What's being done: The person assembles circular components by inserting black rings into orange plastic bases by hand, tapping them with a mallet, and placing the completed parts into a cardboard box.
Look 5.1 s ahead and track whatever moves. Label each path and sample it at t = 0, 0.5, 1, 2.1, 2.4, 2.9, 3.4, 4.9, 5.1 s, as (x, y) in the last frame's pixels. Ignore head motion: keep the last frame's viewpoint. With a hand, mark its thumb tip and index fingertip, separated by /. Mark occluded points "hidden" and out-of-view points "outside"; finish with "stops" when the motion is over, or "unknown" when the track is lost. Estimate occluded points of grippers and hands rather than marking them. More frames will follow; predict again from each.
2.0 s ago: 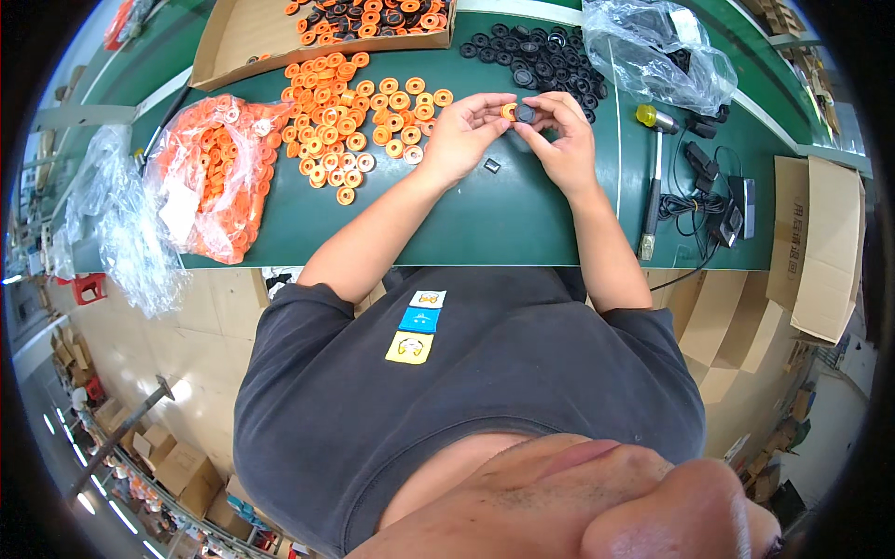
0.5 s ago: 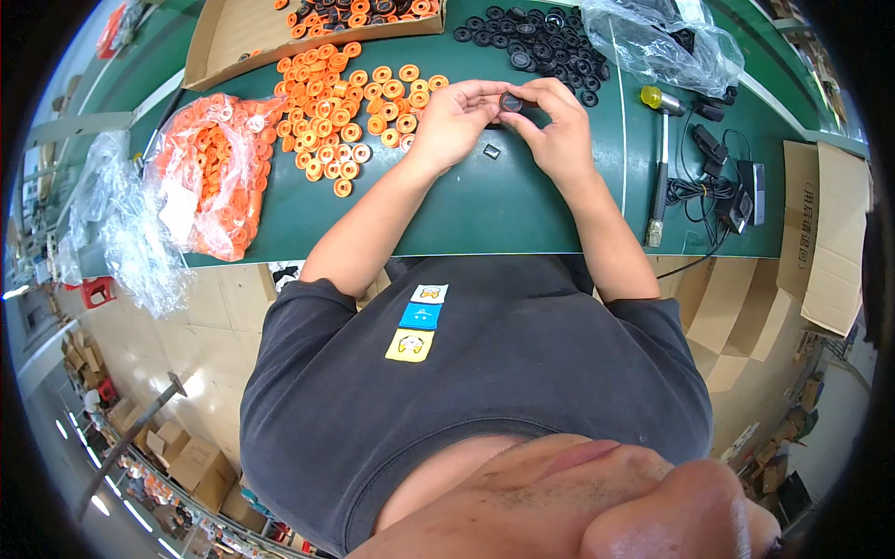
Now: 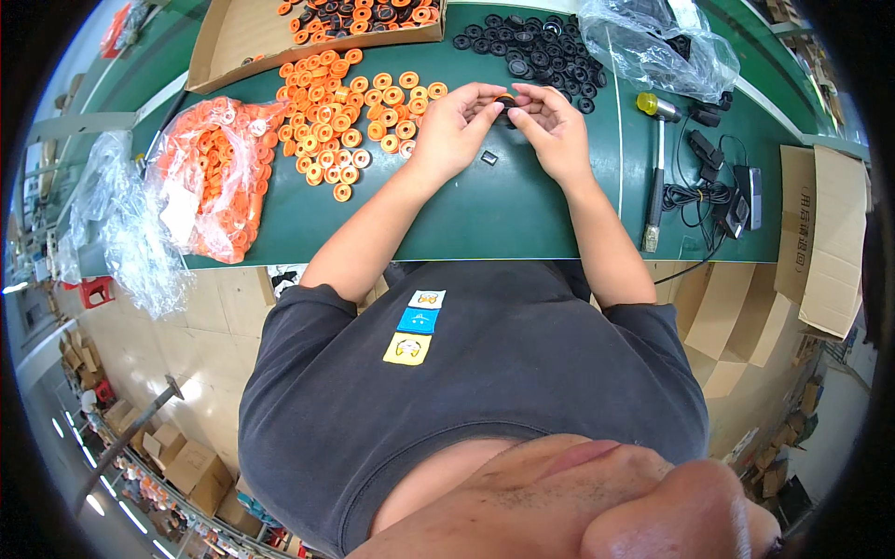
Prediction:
mallet with yellow and black head: (659, 157) (659, 157) (659, 157) (536, 158) (545, 153) (580, 159) (646, 180) (657, 157) (657, 157)
orange plastic base: (502, 105) (503, 102) (511, 123) (504, 123) (503, 123) (503, 123) (506, 108) hidden hidden
black plastic ring: (508, 105) (503, 105) (511, 123) (504, 122) (503, 122) (503, 122) (506, 108) hidden hidden
left hand: (499, 109)/(502, 93) (499, 108)/(502, 98) (507, 121)/(507, 115) (481, 101)/(486, 89) (475, 103)/(484, 89) (505, 132)/(505, 80) (502, 121)/(508, 69) (449, 86)/(449, 64) (462, 93)/(464, 71)
right hand: (507, 112)/(512, 88) (507, 111)/(503, 104) (580, 134)/(596, 109) (564, 203)/(560, 156) (565, 199)/(567, 152) (580, 201)/(588, 164) (632, 197)/(642, 168) (497, 83)/(500, 53) (498, 84)/(501, 60)

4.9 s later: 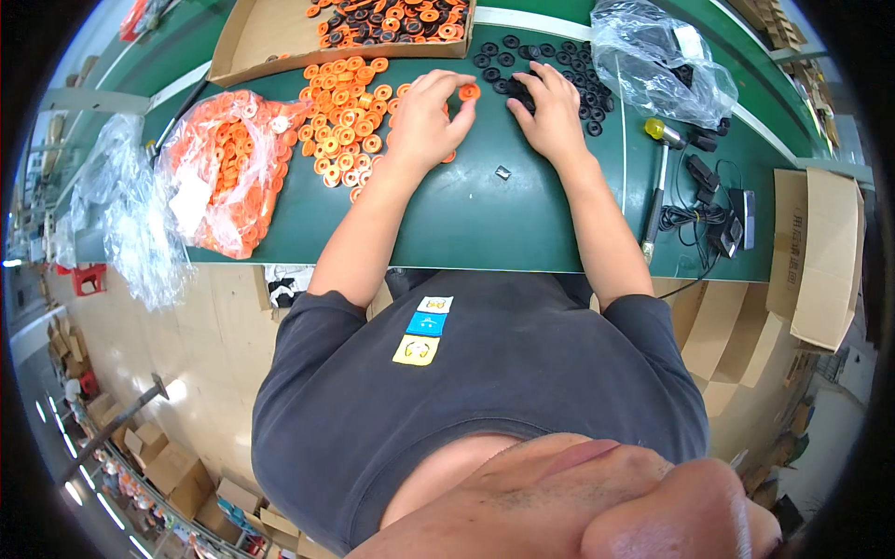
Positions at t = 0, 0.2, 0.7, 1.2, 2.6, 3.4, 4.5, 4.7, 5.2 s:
orange plastic base: (468, 92) (480, 99) (468, 92) (511, 123) stops
black plastic ring: hidden hidden (522, 97) (533, 115) (517, 122) (518, 122) (514, 124) stops
left hand: (470, 102)/(472, 82) (482, 110)/(486, 89) (474, 105)/(475, 85) (505, 125)/(514, 113) (505, 127)/(514, 106) (502, 130)/(511, 110) (501, 130)/(509, 114) (501, 126)/(509, 114) (503, 121)/(508, 110)
right hand: (512, 104)/(518, 75) (513, 105)/(518, 82) (522, 105)/(523, 89) (525, 124)/(526, 100) (513, 136)/(516, 109) (511, 134)/(520, 110) (508, 138)/(518, 114) (506, 139)/(517, 117) (509, 130)/(514, 107)

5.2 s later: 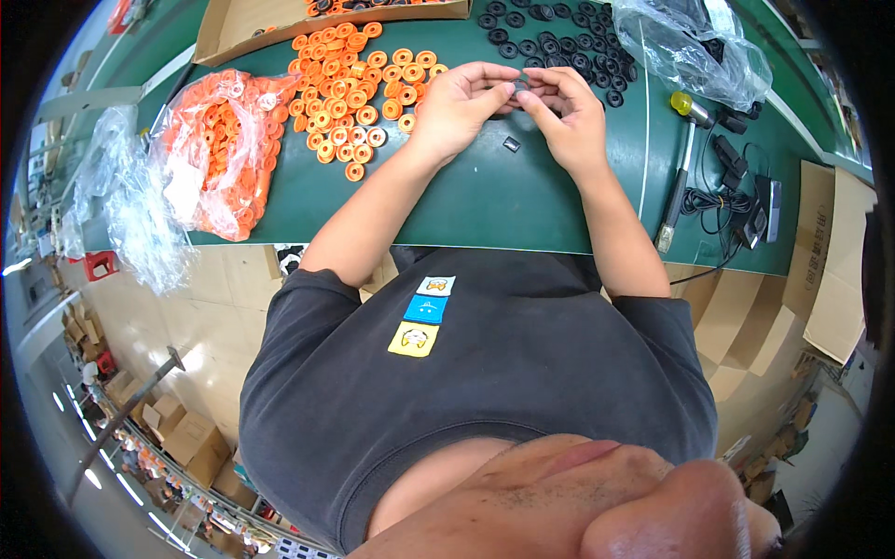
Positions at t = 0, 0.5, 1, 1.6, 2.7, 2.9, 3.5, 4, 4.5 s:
mallet with yellow and black head: (685, 162) (685, 162) (685, 162) (685, 162) (683, 160) (679, 170) (571, 159) (578, 157) (602, 157)
orange plastic base: (516, 89) (517, 85) (530, 120) hidden hidden (524, 122) stops
black plastic ring: (519, 87) (517, 90) (529, 121) (546, 121) (529, 120) stops
left hand: (512, 86)/(518, 74) (512, 89)/(497, 75) (525, 121)/(529, 110) (540, 119)/(545, 108) (529, 115)/(530, 103) (508, 93)/(512, 81) unknown
right hand: (518, 96)/(525, 72) (523, 94)/(518, 81) (611, 129)/(627, 106) (549, 137)/(551, 114) (676, 166)/(688, 150) (673, 178)/(673, 156) (585, 192)/(586, 149) (588, 194)/(589, 152) (604, 194)/(608, 157)

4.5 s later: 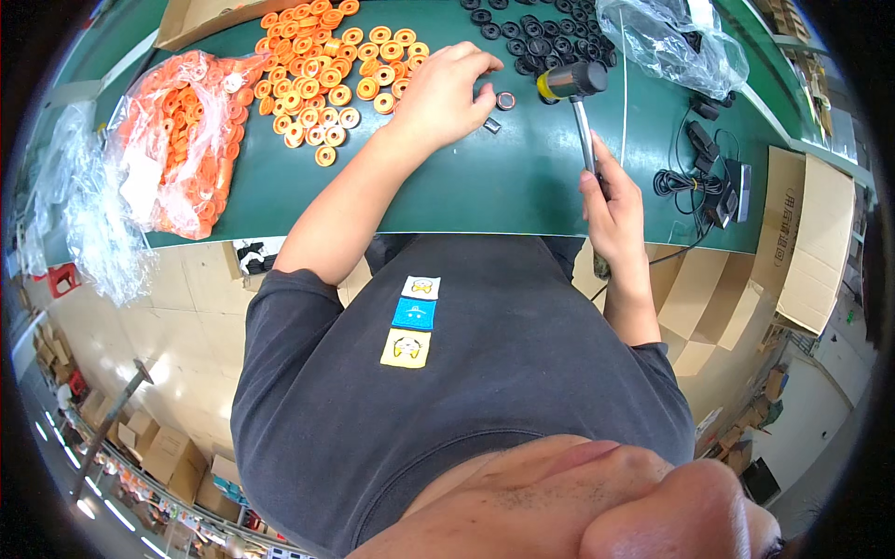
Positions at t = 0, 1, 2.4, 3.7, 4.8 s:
mallet with yellow and black head: (586, 140) (660, 155) (672, 138) stops
black plastic ring: hidden hidden (551, 54) (525, 69) (515, 73)
left hand: (485, 86)/(495, 68) (497, 106)/(500, 87) (398, 37)/(401, 29) (507, 80)/(509, 54) (502, 86)/(513, 59)
right hand: (583, 177)/(587, 140) (644, 157)/(652, 136) (543, 55)/(545, 44) (518, 83)/(526, 53) (512, 89)/(521, 62)

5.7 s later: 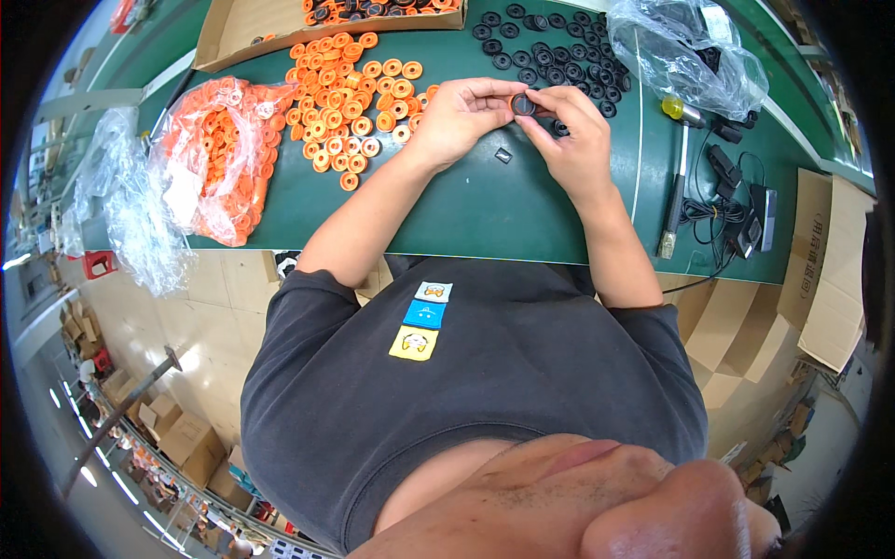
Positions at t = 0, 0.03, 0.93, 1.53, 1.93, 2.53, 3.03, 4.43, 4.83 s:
mallet with yellow and black head: (681, 165) (681, 165) (681, 165) (681, 165) (681, 165) (681, 165) (681, 165) (676, 180) (581, 180)
orange plastic base: (515, 105) (515, 105) (513, 105) (513, 106) (511, 105) (515, 102) (518, 100) (527, 134) (527, 134)
black plastic ring: (523, 105) (523, 105) (523, 105) (522, 106) (520, 105) (519, 107) (518, 104) (527, 133) (527, 133)
left hand: (510, 113)/(522, 87) (510, 113)/(522, 87) (509, 114)/(523, 90) (508, 116)/(521, 91) (510, 115)/(521, 90) (515, 107)/(523, 87) (512, 107)/(497, 88) (509, 106)/(506, 94) (502, 97)/(501, 86)
right hand: (521, 120)/(529, 93) (521, 120)/(530, 93) (521, 121)/(529, 95) (518, 122)/(526, 96) (516, 121)/(526, 96) (516, 120)/(526, 95) (520, 113)/(519, 97) (661, 209)/(665, 181) (592, 229)/(596, 187)

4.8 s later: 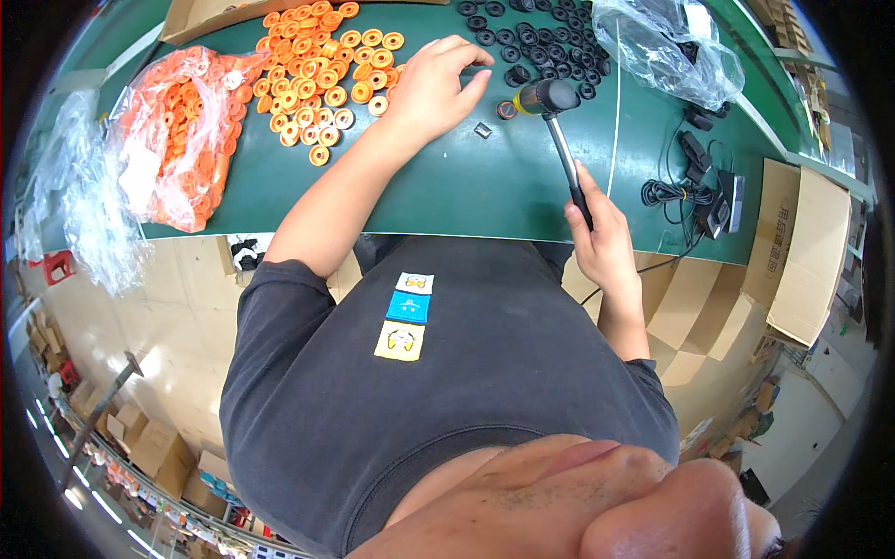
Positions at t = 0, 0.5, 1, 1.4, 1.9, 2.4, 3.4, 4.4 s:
mallet with yellow and black head: (566, 157) (593, 148) (646, 152) (648, 141) stops
black plastic ring: hidden hidden hidden hidden hidden (541, 61) (499, 77) (491, 86)
left hand: (484, 73)/(484, 62) (489, 86)/(493, 70) (499, 113)/(505, 96) outside (438, 80)/(438, 60) (431, 53)/(435, 42) (471, 85)/(474, 60) (471, 89)/(481, 71)
right hand: (570, 207)/(575, 166) (588, 198)/(593, 160) (624, 169)/(638, 147) (627, 151)/(647, 130) (525, 72)/(529, 54) (529, 70)/(542, 54) (493, 89)/(498, 61) (483, 101)/(494, 75)

